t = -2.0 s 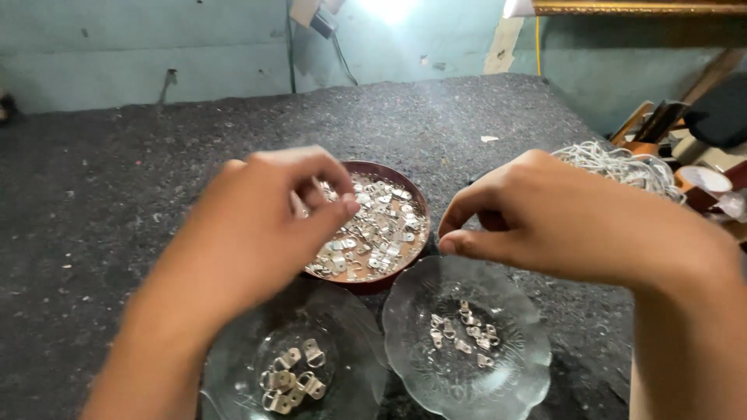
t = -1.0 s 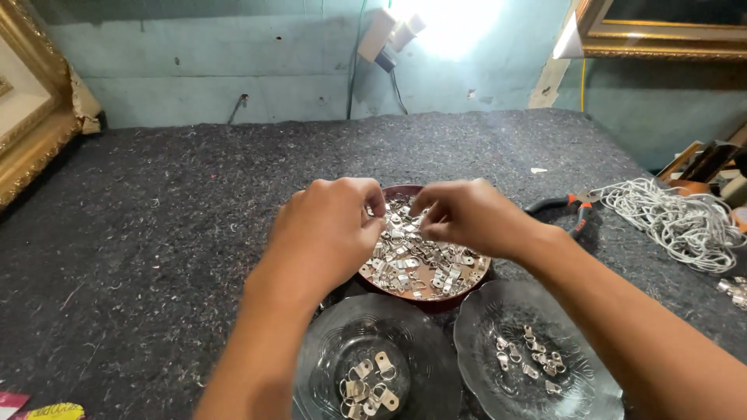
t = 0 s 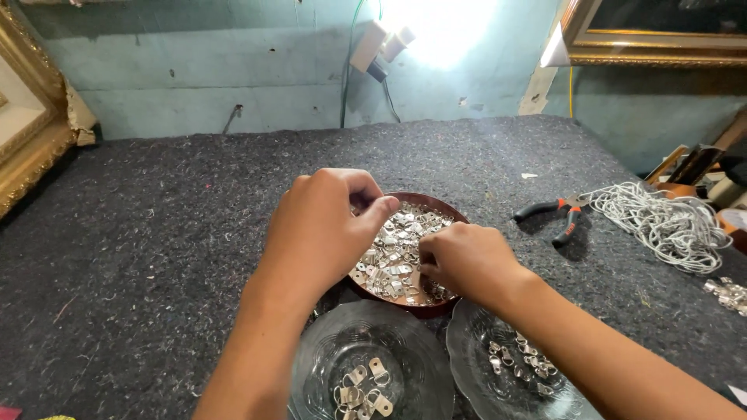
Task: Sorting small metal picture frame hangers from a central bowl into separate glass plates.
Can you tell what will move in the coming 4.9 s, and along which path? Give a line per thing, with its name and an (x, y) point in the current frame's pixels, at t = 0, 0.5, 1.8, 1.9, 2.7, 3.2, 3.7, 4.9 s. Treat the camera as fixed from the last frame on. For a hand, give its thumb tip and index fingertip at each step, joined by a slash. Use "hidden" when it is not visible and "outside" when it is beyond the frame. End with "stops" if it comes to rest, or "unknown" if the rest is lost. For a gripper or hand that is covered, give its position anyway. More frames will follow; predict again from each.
small metal hanger plate: hidden hidden hidden hidden (437, 206) (428, 208) (446, 230) (444, 219)
small metal D-ring: hidden hidden (460, 206) (463, 203) (446, 211) (448, 211) (448, 235) (449, 223)
left hand: (389, 209)/(389, 216) (390, 211)/(392, 216) (419, 196)/(421, 217) (420, 193)/(425, 213) (432, 202)/(430, 234) (425, 202)/(425, 235) (448, 225)/(431, 261) (470, 234)/(453, 224)
right hand: (426, 270)/(429, 257) (420, 269)/(418, 254) (467, 211)/(461, 217) (468, 208)/(467, 213) (449, 208)/(434, 224) (451, 218)/(448, 212) (454, 252)/(448, 236) (449, 228)/(451, 228)

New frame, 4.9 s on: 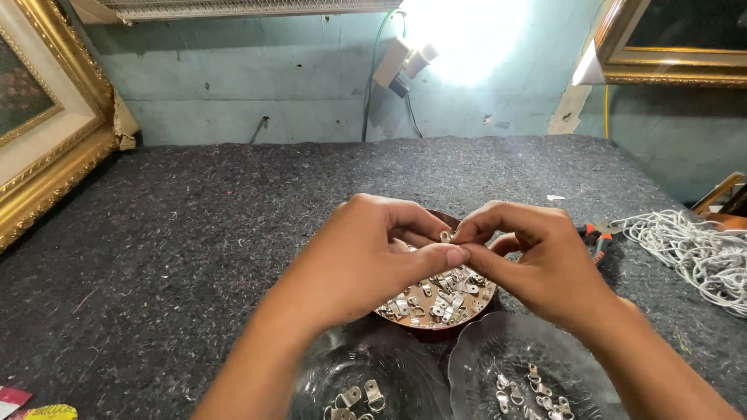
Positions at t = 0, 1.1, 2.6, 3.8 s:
small metal hanger plate: (447, 238) (473, 216) stops
small metal D-ring: (456, 243) (479, 225) (481, 232) (482, 223)
left hand: (472, 256)/(458, 244) (478, 237)/(483, 207) (473, 236)/(485, 218) (475, 215)/(480, 208)
right hand: (456, 248)/(458, 248) (471, 236)/(495, 215) (475, 245)/(496, 226) (474, 235)/(504, 219)

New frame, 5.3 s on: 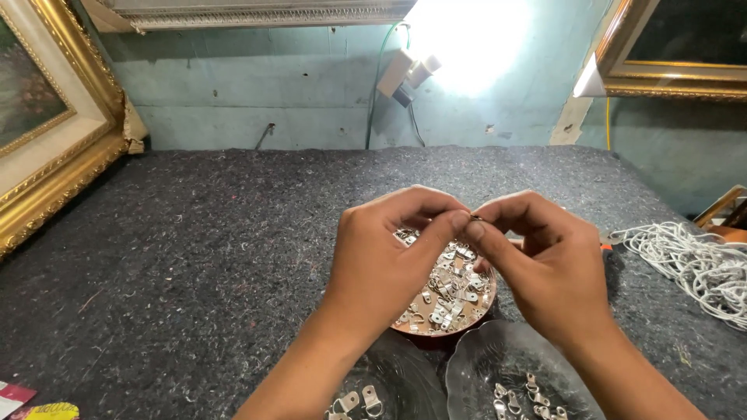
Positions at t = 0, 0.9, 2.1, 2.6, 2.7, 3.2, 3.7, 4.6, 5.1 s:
small metal hanger plate: (473, 218) (461, 232) hidden hidden hidden hidden hidden hidden hidden
small metal D-ring: (477, 219) (466, 232) hidden hidden hidden hidden hidden hidden hidden
left hand: (466, 217)/(469, 215) (462, 224)/(460, 241) (475, 225)/(467, 239) (480, 227)/(472, 247) (471, 227)/(465, 245) (460, 225)/(458, 237) (476, 247)/(476, 260) (473, 243)/(475, 252) (448, 236)/(450, 241)
right hand: (470, 230)/(477, 226) (465, 237)/(471, 257) (469, 230)/(483, 249) (475, 246)/(492, 259) (467, 246)/(484, 258) (481, 240)/(457, 240) (510, 282)/(497, 271) (509, 279)/(500, 270) (467, 288)/(453, 284)

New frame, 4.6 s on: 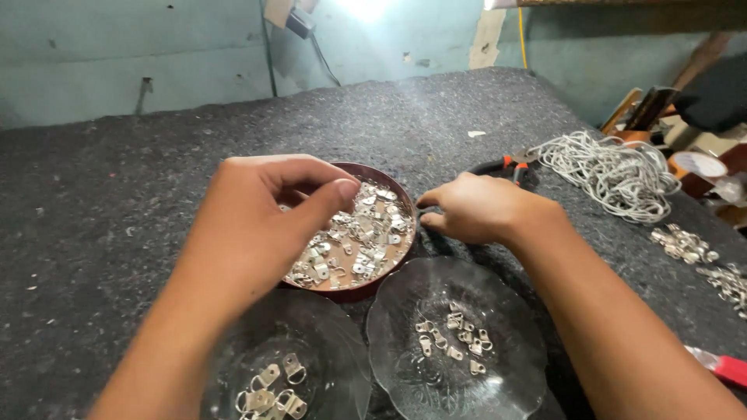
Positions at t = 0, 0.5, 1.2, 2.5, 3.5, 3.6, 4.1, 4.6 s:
small metal hanger plate: hidden hidden (334, 200) (277, 169) (302, 163) (310, 166) (338, 179) (340, 169)
small metal D-ring: hidden hidden hidden hidden (393, 161) (393, 158) (390, 164) (375, 161)
left hand: (355, 185)/(363, 194) (327, 181)/(336, 187) (332, 210)/(335, 200) (275, 180)/(270, 190) (303, 176)/(295, 180) (313, 179)/(295, 173) (341, 194)/(322, 195) (329, 178)/(322, 181)
right hand: (422, 217)/(417, 208) (381, 233)/(367, 232) (343, 210)/(345, 210) (350, 238)/(357, 231) (397, 157)/(379, 155) (398, 157)/(375, 146) (393, 159)/(384, 156) (384, 159)/(380, 143)

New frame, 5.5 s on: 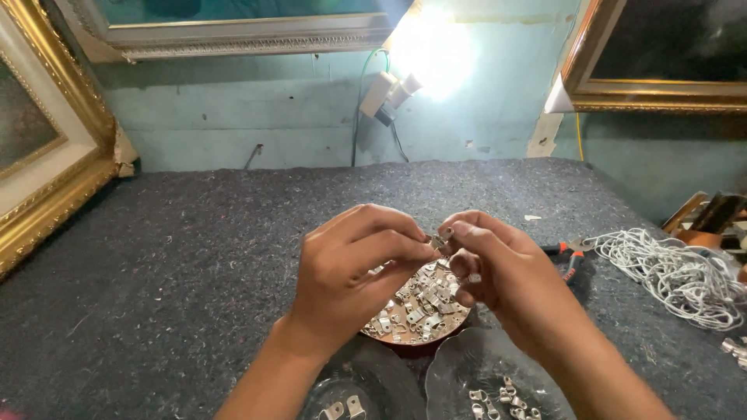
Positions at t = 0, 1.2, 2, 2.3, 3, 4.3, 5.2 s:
small metal D-ring: (446, 234) (447, 240) (441, 237) (438, 240) (439, 243) (442, 244) (448, 252)
left hand: (436, 253)/(428, 258) (447, 251)/(437, 251) (433, 243)/(438, 237) (437, 242)/(433, 242) (439, 251)/(434, 233) (432, 247)/(435, 230) (437, 256)/(432, 245)
right hand: (456, 228)/(446, 234) (451, 238)/(444, 250) (435, 251)/(434, 238) (438, 248)/(433, 246) (436, 252)/(439, 253) (445, 251)/(449, 260) (444, 263)/(453, 238)

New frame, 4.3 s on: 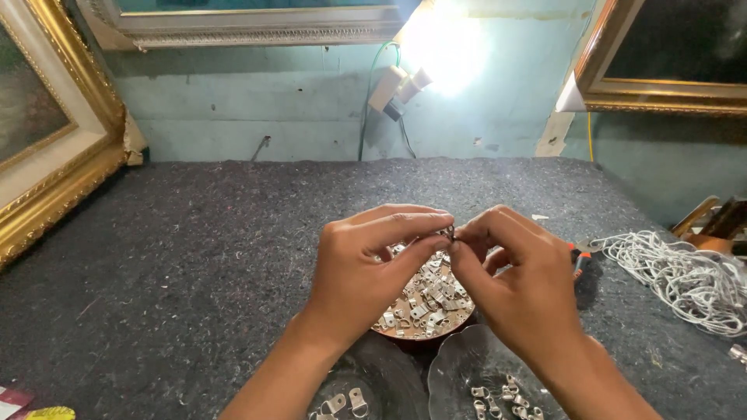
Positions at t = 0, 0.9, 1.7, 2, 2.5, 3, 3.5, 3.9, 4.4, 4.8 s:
small metal D-ring: (453, 238) (460, 246) (452, 247) (449, 249) (446, 253) (449, 245) (457, 235) stops
left hand: (444, 241)/(448, 224) (449, 249)/(445, 239) (447, 239)/(442, 243) (444, 245)/(445, 247) (440, 245)/(432, 247) (443, 239)/(444, 243) (446, 233)/(453, 239) (441, 231)/(449, 233) (446, 235)/(458, 230) (446, 235)/(461, 235)
right hand: (455, 245)/(459, 254) (456, 257)/(466, 232) (448, 253)/(462, 249) (441, 262)/(452, 250) (441, 278)/(451, 258) (444, 255)/(454, 254) (454, 244)/(460, 243) (461, 240)/(454, 240) (461, 238)/(458, 242) (461, 237)/(454, 246)

